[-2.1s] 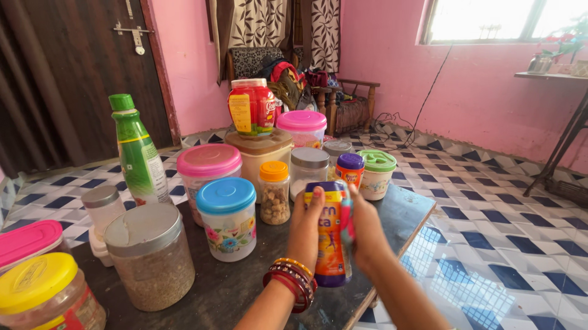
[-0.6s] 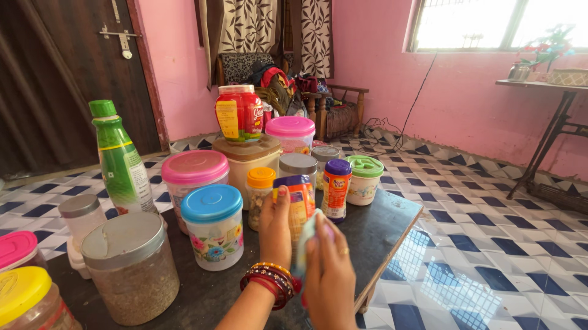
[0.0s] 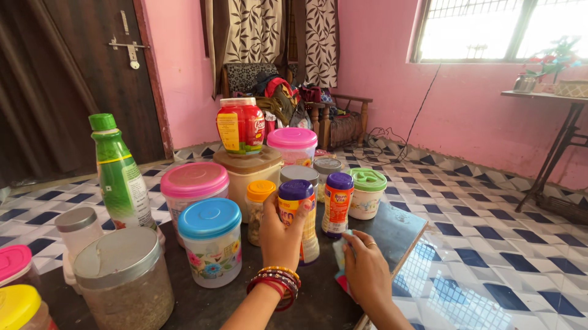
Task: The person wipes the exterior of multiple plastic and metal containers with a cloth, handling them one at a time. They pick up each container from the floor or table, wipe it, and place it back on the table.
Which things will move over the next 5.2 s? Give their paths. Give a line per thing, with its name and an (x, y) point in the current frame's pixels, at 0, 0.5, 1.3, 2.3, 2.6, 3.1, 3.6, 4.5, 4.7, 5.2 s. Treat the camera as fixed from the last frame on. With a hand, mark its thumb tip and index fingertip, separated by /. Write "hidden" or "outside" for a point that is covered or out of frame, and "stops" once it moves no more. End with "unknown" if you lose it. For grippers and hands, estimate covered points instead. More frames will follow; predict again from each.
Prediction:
orange Bournvita jar with purple lid: (299, 220) (296, 216) (287, 214) stops
light blue and pink cloth: (342, 261) (343, 262) (343, 267) (343, 267) (343, 267) (343, 267) (343, 267) (343, 267) (337, 248) (365, 250)
small grey-lidded jar of cream powder: hidden hidden hidden hidden outside outside outside (307, 258) (293, 263) (320, 267)
left hand: (306, 203)/(286, 193) (308, 208)/(282, 194) (359, 245)/(335, 214) outside outside outside outside (328, 275)/(295, 213) (314, 281)/(285, 221) (338, 294)/(314, 226)
right hand: (348, 249)/(347, 238) (345, 251)/(347, 243) (377, 253)/(389, 234) outside outside outside outside (343, 236)/(353, 223) (315, 272)/(322, 247) (355, 257)/(364, 239)

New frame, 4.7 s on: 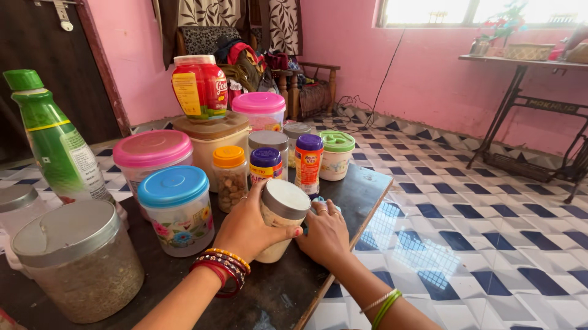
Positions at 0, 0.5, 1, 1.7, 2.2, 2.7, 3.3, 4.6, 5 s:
light blue and pink cloth: (318, 209) (346, 205) (335, 187) (350, 241) (333, 221) (341, 219) (332, 226) (318, 252) (314, 224)
small grey-lidded jar of cream powder: (279, 218) (305, 221) (312, 218) (306, 217) (312, 211) (317, 212) (311, 208) (279, 227) (240, 219)
left hand: (300, 232)/(270, 180) (322, 242)/(297, 184) (326, 246)/(307, 186) (317, 245)/(300, 187) (318, 186)/(314, 177) (318, 186)/(315, 180) (334, 188)/(287, 173) (290, 202)/(256, 190) (265, 214)/(210, 190)
right hand: (299, 230)/(304, 206) (338, 208)/(346, 192) (322, 183)/(321, 175) (337, 219)/(336, 215) (330, 201)/(343, 170) (346, 208)/(350, 189) (334, 210)/(345, 185) (310, 219)/(309, 211) (309, 225)/(314, 216)

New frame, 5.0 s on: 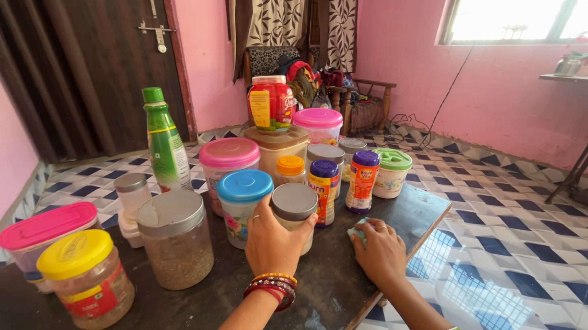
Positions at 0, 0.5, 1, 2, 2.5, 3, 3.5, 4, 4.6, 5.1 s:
light blue and pink cloth: (359, 232) (355, 234) (394, 250) (394, 250) (394, 250) (394, 250) (394, 250) (394, 250) (353, 251) (410, 217)
small grey-lidded jar of cream powder: (294, 218) (291, 224) (274, 222) stops
grey-lidded clear jar of brown chunks: hidden hidden hidden outside outside outside (553, 275) (376, 231) (310, 255) (372, 227)
left hand: (316, 216)/(270, 191) (308, 221)/(266, 199) (409, 226)/(392, 201) outside outside outside (550, 322)/(528, 229) (401, 255)/(357, 175) (337, 277)/(293, 186) (385, 258)/(365, 179)
right hand: (354, 234)/(359, 226) (349, 237)/(355, 229) (413, 242)/(424, 226) outside outside outside (530, 268)/(576, 236) (404, 195)/(396, 188) (354, 255)/(348, 245) (404, 220)/(399, 200)

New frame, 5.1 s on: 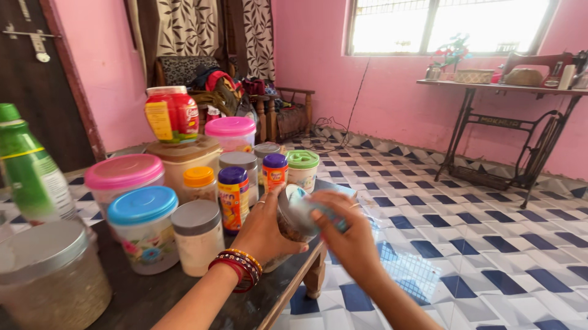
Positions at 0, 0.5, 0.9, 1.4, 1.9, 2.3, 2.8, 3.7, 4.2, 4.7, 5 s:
light blue and pink cloth: (317, 211) (326, 201) (323, 197) (327, 218) (305, 204) (322, 193) (323, 246) (328, 219) (313, 250) (305, 260) (297, 261)
grey-lidded clear jar of brown chunks: (292, 225) (298, 223) (294, 222) (288, 220) (284, 217) (293, 220) (293, 201) (293, 205) (278, 204) (276, 213) (265, 215)
left hand: (306, 250)/(282, 181) (308, 252)/(297, 186) (304, 248)/(292, 184) (303, 241)/(286, 182) (287, 192)/(268, 181) (298, 191)/(276, 175) (284, 171)/(279, 163) (294, 178)/(277, 167) (282, 178)/(251, 166) (296, 198)/(246, 165) (287, 203)/(230, 162)
right hand: (313, 214)/(308, 197) (324, 198)/(320, 186) (313, 189)/(310, 183) (326, 221)/(314, 212) (289, 228)/(295, 199) (329, 179)/(316, 181) (330, 214)/(314, 214) (334, 190)/(315, 195) (319, 217)/(301, 220) (296, 235)/(296, 219) (296, 235)/(293, 224)

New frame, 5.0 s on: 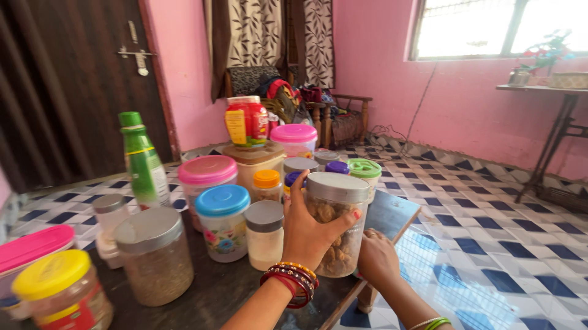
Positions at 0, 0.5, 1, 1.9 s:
light blue and pink cloth: (358, 273) (341, 270) stops
grey-lidded clear jar of brown chunks: (334, 225) (230, 261) (173, 291) (177, 313)
left hand: (357, 215)/(302, 172) (259, 247)/(193, 196) (205, 282)/(145, 237) (214, 256)/(173, 213)
right hand: (356, 247)/(353, 236) (306, 214)/(310, 205) (212, 241)/(211, 233) (240, 230)/(244, 216)

